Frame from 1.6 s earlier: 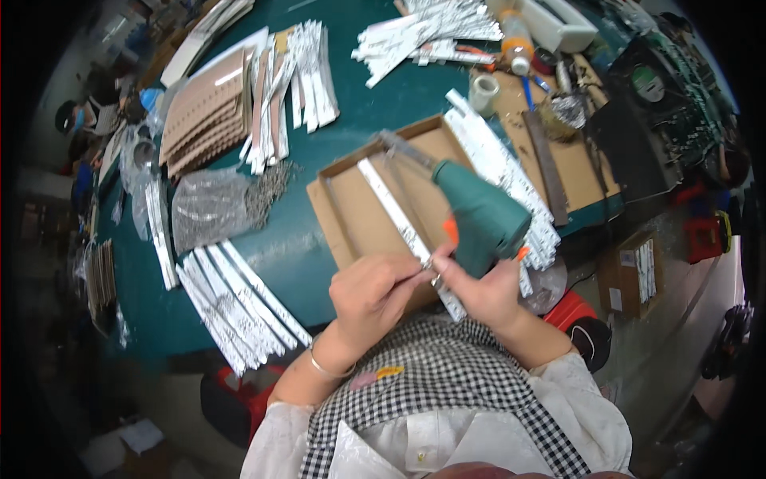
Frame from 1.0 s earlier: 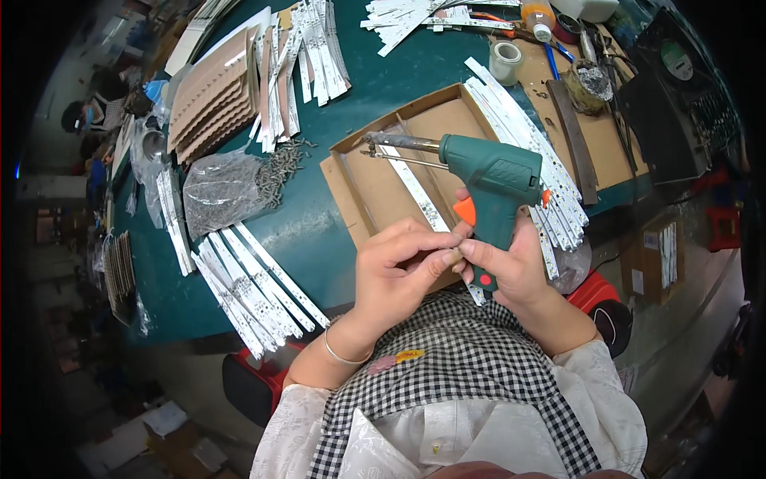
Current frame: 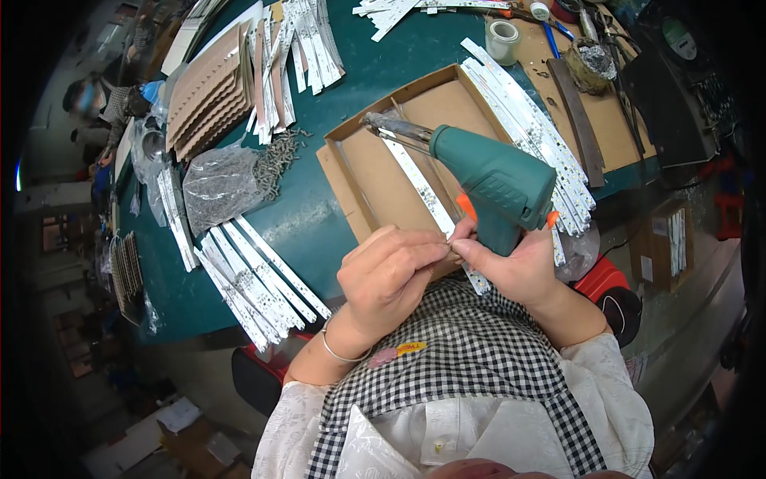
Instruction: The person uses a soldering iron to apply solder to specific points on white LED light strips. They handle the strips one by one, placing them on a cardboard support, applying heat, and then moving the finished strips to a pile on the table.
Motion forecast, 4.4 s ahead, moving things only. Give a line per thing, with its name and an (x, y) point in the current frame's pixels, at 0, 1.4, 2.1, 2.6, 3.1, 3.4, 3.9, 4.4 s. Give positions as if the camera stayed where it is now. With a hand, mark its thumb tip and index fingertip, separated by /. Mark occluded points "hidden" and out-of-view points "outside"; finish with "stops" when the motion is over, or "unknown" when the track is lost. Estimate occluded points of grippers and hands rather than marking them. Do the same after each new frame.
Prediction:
green soldering gun: (491, 175) (521, 186) (487, 168) (511, 176) (516, 179) (516, 180) (562, 212) (551, 214)
small wire-lead component: (449, 244) (418, 197) (449, 224) (416, 192) stops
left hand: (441, 253)/(440, 247) (406, 205)/(409, 194) (440, 236)/(440, 223) (407, 198)/(407, 189) (408, 200)/(411, 190) stops
right hand: (459, 245)/(459, 227) (489, 242)/(491, 210) (455, 226)/(463, 193) (476, 229)/(479, 200) (482, 230)/(485, 206) (482, 232)/(485, 208) (539, 274)/(548, 216) (531, 279)/(535, 233)

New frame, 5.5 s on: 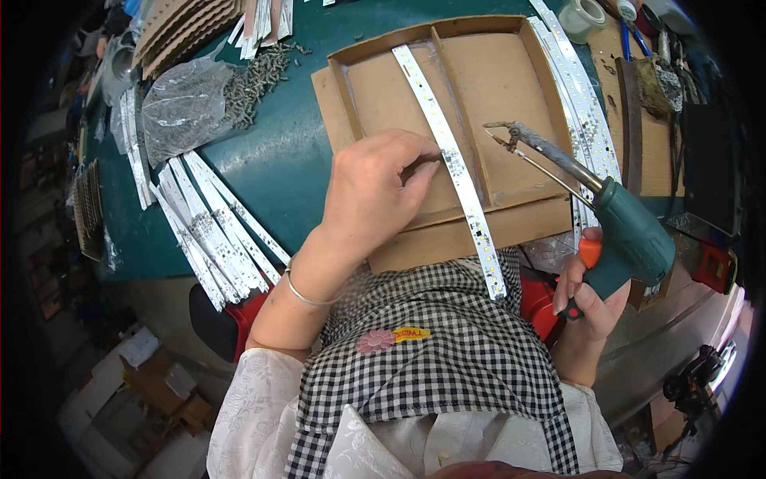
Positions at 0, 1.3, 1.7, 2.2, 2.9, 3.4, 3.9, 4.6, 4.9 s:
green soldering gun: (625, 228) (656, 208) (677, 207) (653, 252) (619, 216) (591, 188) (597, 173) (582, 190) (592, 200)
white LED strip: (457, 168) (248, 226) (247, 210) stops
white LED strip: hidden hidden hidden (495, 173) (450, 170) stops
small wire-lead component: hidden hidden hidden hidden (418, 237) (466, 258) (453, 217) (438, 172) (432, 157)
left hand: (427, 161)/(434, 145) (298, 286)/(304, 265) (266, 265)/(274, 246) (302, 282)/(296, 242) (421, 244)/(412, 184) (464, 270)/(452, 211) (487, 263)/(490, 246) (438, 216)/(439, 207) (418, 169)/(420, 156)
right hand: (581, 289)/(590, 225) (616, 208)/(642, 212) (630, 217)/(657, 203) (572, 269)/(624, 232) (526, 249)/(578, 197) (483, 262)/(537, 179) (494, 244)/(540, 170) (498, 234)/(518, 204) (516, 244)/(539, 225)

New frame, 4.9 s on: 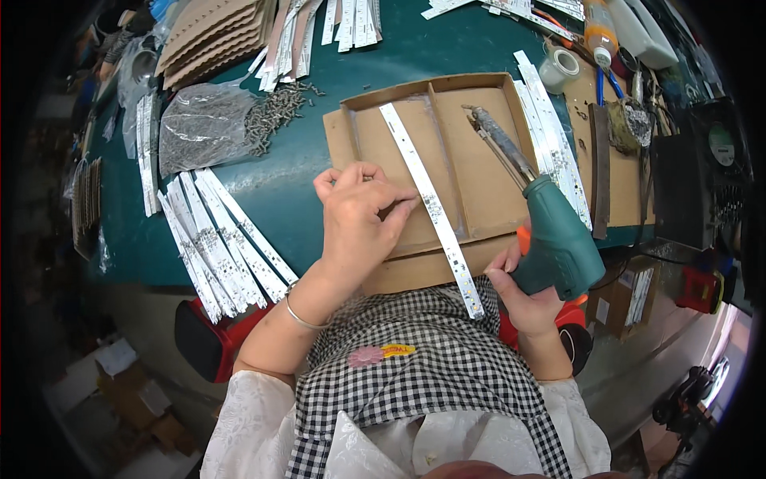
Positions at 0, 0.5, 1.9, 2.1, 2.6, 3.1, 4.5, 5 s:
green soldering gun: (557, 229) (555, 233) (564, 256) (555, 249) (551, 259) (560, 258) (618, 231) (650, 226)
white LED strip: (434, 207) (434, 207) (434, 207) (434, 207) (434, 207) (434, 207) (319, 234) (238, 239)
small wire-lead component: (420, 195) (420, 199) (425, 197) (424, 196) (424, 196) (423, 196) (315, 215) hidden
left hand: (408, 205)/(410, 194) (408, 205)/(413, 196) (414, 200)/(416, 201) (413, 201)/(416, 199) (413, 201)/(416, 200) (412, 201)/(416, 201) (363, 306)/(377, 287) (267, 279)/(276, 270)
right hand: (491, 269)/(510, 252) (494, 275)/(520, 234) (534, 309)/(543, 256) (528, 304)/(535, 258) (518, 309)/(526, 278) (525, 309)/(539, 258) (575, 238)/(592, 236) (607, 245)/(630, 223)

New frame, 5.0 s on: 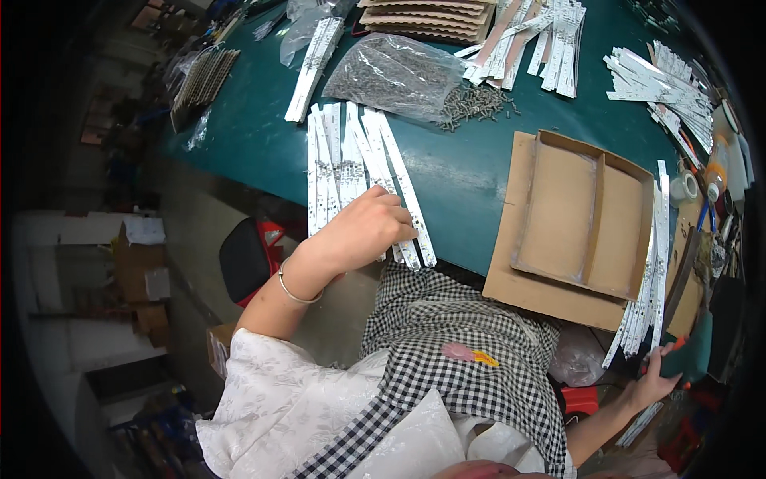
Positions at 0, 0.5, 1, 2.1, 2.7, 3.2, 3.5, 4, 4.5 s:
green soldering gun: (693, 347) (667, 360) (606, 350) (654, 295) (641, 299) (635, 295) (645, 301) (632, 298) (609, 299)
white LED strip: (406, 186) (434, 189) stops
white LED strip: hidden (610, 250) (567, 244) (579, 248) (578, 242) (566, 245) (564, 245) stops
small wire-lead component: hidden hidden hidden (569, 293) (570, 291) (563, 253) (559, 234) stops
left hand: (398, 236)/(409, 234) (421, 221)/(445, 217) (549, 125)/(555, 118) (560, 296)/(558, 283) (558, 298)/(558, 288) (549, 257)/(558, 252) (548, 236)/(556, 230) stops
right hand: (658, 350)/(680, 340) (616, 358)/(654, 344) (556, 351)/(577, 339) (577, 304)/(623, 271) (567, 302)/(612, 262) (578, 298)/(605, 271) (585, 311)/(616, 291) (583, 308)/(588, 308) (558, 315)/(573, 302)

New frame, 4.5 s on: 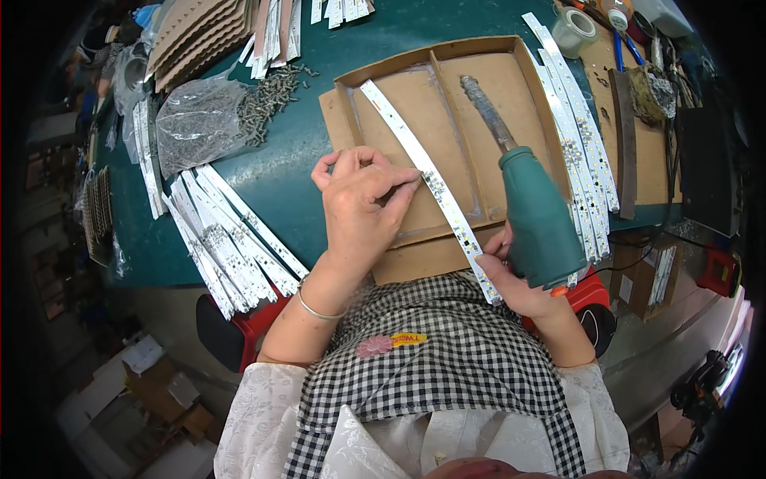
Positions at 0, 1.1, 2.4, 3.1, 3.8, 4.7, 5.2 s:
green soldering gun: (535, 208) (574, 224) (573, 234) (575, 230) (625, 222) (649, 232) (653, 206)
white LED strip: (437, 186) (434, 186) (434, 186) (434, 186) (434, 186) (422, 197) (235, 253)
left hand: (408, 185)/(413, 175) (411, 184)/(410, 182) (412, 183)/(412, 182) (412, 182)/(412, 181) (412, 182)/(412, 180) (460, 309)/(483, 290) (290, 309)/(302, 296)
right hand: (480, 257)/(491, 234) (518, 274)/(538, 214) (534, 287)/(546, 241) (537, 293)/(549, 240) (575, 290)/(589, 221) (610, 237)/(622, 240) (610, 222)/(635, 204)

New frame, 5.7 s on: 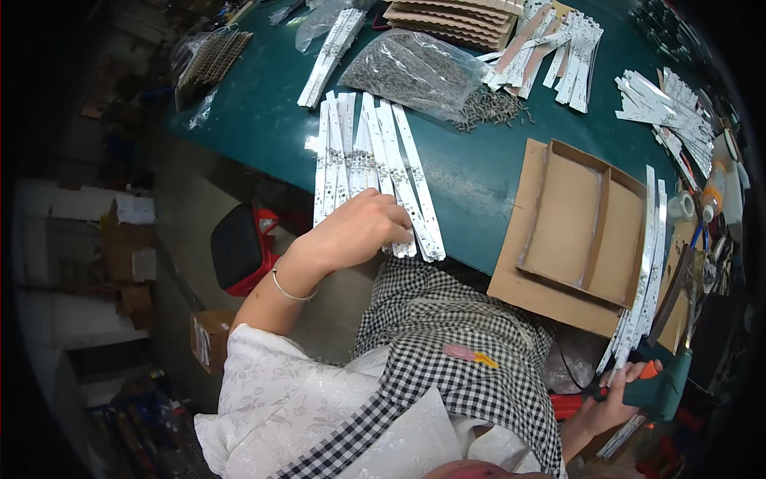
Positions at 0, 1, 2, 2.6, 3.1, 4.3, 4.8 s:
green soldering gun: (664, 383) (636, 347) (655, 325) (642, 300) (640, 294) (640, 306) (634, 317)
white LED strip: (645, 273) (580, 263) stops
small wire-lead component: hidden hidden hidden (586, 317) (583, 312) (576, 254) (572, 250)
left hand: (390, 236)/(405, 238) (523, 129)/(509, 124) (576, 310)/(584, 290) (574, 327)/(589, 310) (568, 314)/(587, 301) (565, 254)/(571, 249) (561, 248)/(570, 242)
right hand: (622, 369)/(651, 359) (598, 346)/(625, 331) (594, 330)/(635, 308) (577, 322)/(621, 286) (581, 313)/(608, 297) (591, 316)/(610, 307) (584, 328)/(602, 320)

